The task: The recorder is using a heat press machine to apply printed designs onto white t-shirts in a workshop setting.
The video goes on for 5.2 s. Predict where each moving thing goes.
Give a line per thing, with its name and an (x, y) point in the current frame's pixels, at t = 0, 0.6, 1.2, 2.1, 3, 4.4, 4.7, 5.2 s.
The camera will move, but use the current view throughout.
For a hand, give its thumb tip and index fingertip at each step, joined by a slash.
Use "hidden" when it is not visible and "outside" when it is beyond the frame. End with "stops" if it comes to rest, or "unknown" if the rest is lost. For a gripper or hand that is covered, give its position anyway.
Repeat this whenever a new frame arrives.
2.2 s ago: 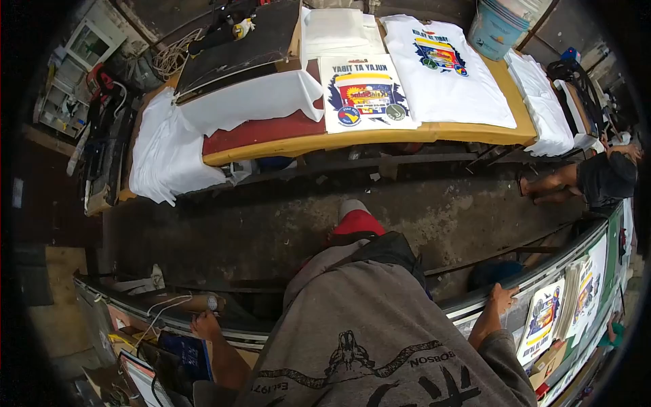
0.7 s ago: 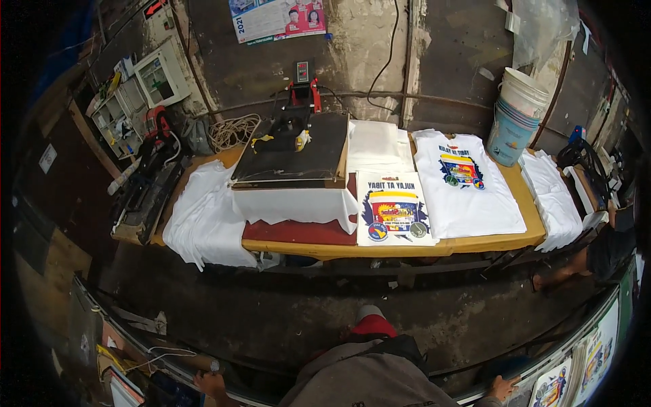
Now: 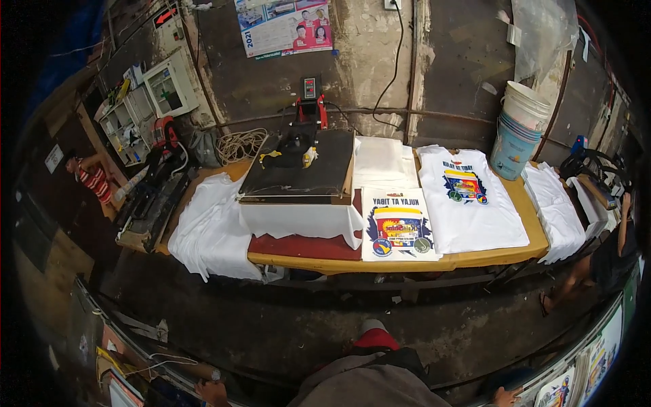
left hand: (212, 381)/(212, 387) (213, 383)/(214, 390) (215, 382)/(214, 388) (216, 381)/(215, 386) (215, 382)/(217, 389) (220, 393)/(210, 393) (229, 389)/(219, 396) (214, 382)/(209, 385)

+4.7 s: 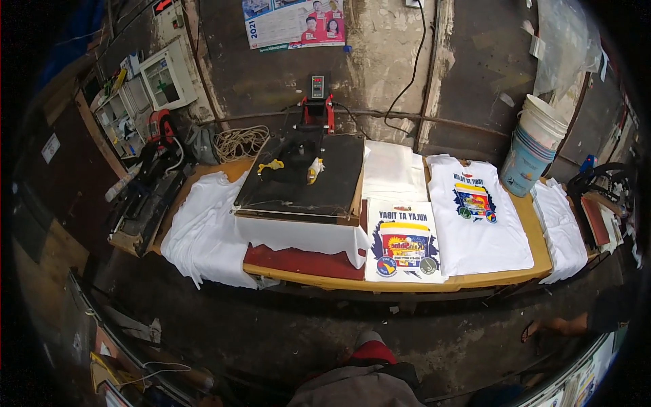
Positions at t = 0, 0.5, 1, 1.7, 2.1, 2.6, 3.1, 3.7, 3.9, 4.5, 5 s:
left hand: (223, 400)/(213, 406) (207, 390)/(202, 393) (210, 392)/(209, 397) (210, 390)/(204, 391) (210, 391)/(204, 391) (217, 396)/(211, 395) (207, 389)/(208, 396) (209, 391)/(210, 400) (213, 391)/(208, 394) stops
right hand: outside outside outside (495, 405)/outside (498, 404)/(511, 404) outside stops

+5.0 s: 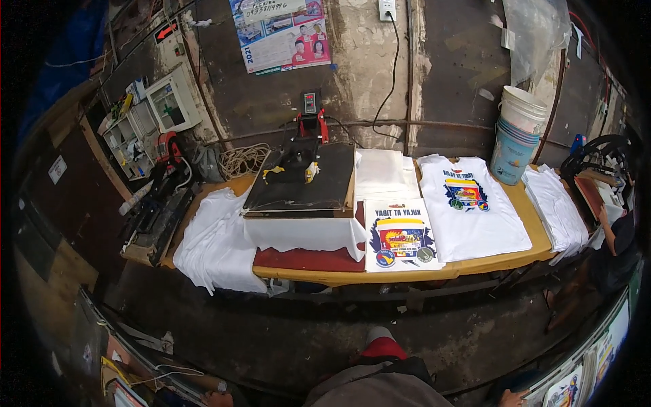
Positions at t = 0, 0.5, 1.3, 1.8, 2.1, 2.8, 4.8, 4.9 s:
heat press with black lid and lever: (302, 180) (302, 180) (302, 180) (302, 180) (302, 180) (296, 183) (314, 162) (299, 158)
left hand: (228, 395)/(217, 396) (229, 395)/(221, 396) (229, 392)/(224, 397) (220, 393)/(216, 395) (228, 397)/(222, 398) (312, 247)/(314, 243) (256, 218)/(257, 205) (264, 224)/(266, 210)
right hand: (507, 388)/(529, 392) (508, 388)/(520, 394) (504, 392)/(517, 394) (502, 392)/(515, 394) (512, 383)/(524, 385) (290, 193)/(285, 174) (285, 48)/(277, 34) (282, 67)/(276, 50)

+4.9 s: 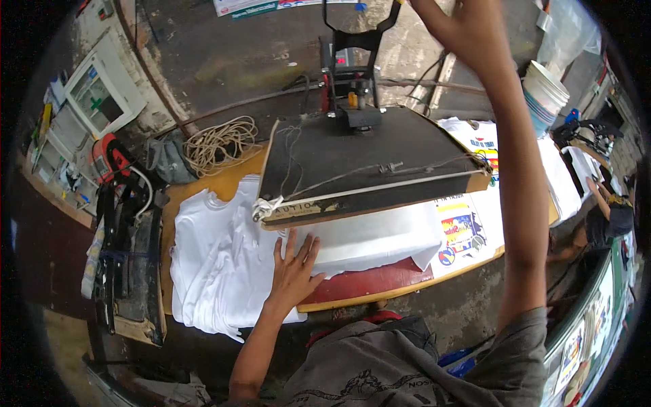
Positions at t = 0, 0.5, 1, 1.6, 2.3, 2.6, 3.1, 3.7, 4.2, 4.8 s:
heat press with black lid and lever: (366, 161) (354, 153) stops
white cover sheet: (371, 232) (387, 244) (523, 204) (444, 129) (413, 140) (419, 146) stops
printed white shirt: (371, 258) (371, 258) (371, 258) (371, 258) (371, 258) (371, 258) (373, 242) (542, 200) (542, 177) (538, 169)
left hand: (319, 269)/(318, 249) (398, 308)/(404, 299) (410, 291)/(415, 281) (412, 314)/(413, 308) (418, 330)/(414, 325) (330, 315)/(321, 308) (240, 273)/(247, 264) (460, 256)/(438, 241) (498, 129)/(485, 116) (502, 181)/(493, 159)
right hand: outside (438, 256)/(434, 257) (549, 192)/(544, 190) (454, 158)/(455, 152) (399, 165)/(397, 167) (410, 198)/(399, 206) (449, 230)/(441, 231) (590, 184)/(590, 178) (569, 136)/(566, 125) (560, 169)/(558, 155)

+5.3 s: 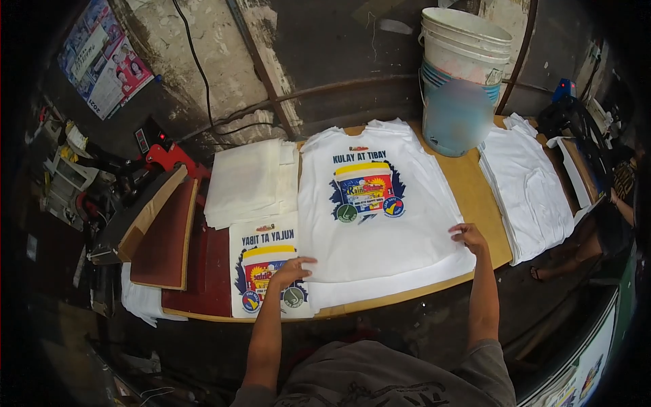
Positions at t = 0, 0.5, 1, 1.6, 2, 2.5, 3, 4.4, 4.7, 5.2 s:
printed white shirt: (378, 212) (383, 223) (354, 220) stops
plain white shirt: (140, 302) (140, 302) (140, 302) (140, 302) (140, 302) (140, 302) (139, 275) (117, 331) (140, 353) (164, 355)
left hand: (310, 271)/(313, 259) (302, 285)/(300, 265) (284, 316)/(279, 296) (241, 400)/(234, 392) (216, 389)/(211, 381) (173, 350)/(170, 343) (146, 265)/(143, 261) (120, 322)/(124, 321) (144, 333)/(148, 335) (172, 343)/(176, 339)
right hand: (454, 237)/(452, 224) (467, 253)/(464, 232) (449, 251)/(453, 238) (290, 302)/(293, 291) (300, 307)/(297, 292) (294, 302)/(288, 295) (165, 322)/(161, 316) (122, 327)/(125, 328) (149, 346)/(157, 350) (184, 357)/(185, 353)

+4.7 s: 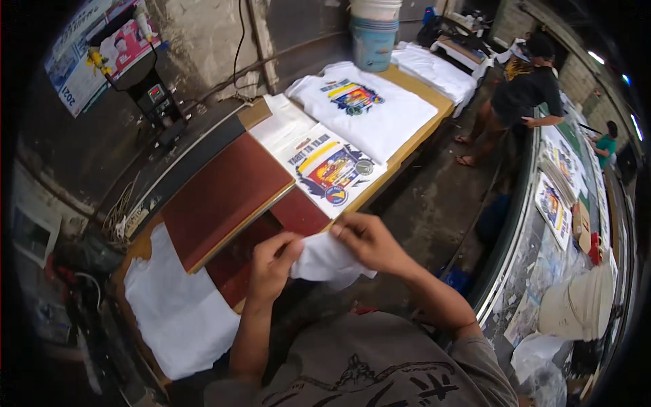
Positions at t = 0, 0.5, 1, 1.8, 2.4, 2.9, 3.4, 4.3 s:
plain white shirt: (325, 259) (373, 184) (392, 162) (404, 156) (349, 194) (257, 244) (254, 248) (270, 268)
left hand: (299, 243)/(301, 249) (358, 185)/(355, 182) (385, 178)/(381, 177) (319, 228)/(307, 217) (290, 281)/(268, 272) (180, 297)/(164, 280) (199, 292)/(189, 277) (209, 330)/(172, 314)
right hand: (332, 230)/(337, 238) (384, 175)/(381, 171) (409, 158)/(398, 151) (420, 108)/(407, 106) (405, 130)/(393, 123) (334, 128)/(329, 121) (316, 178)/(312, 176) (352, 183)/(331, 149)

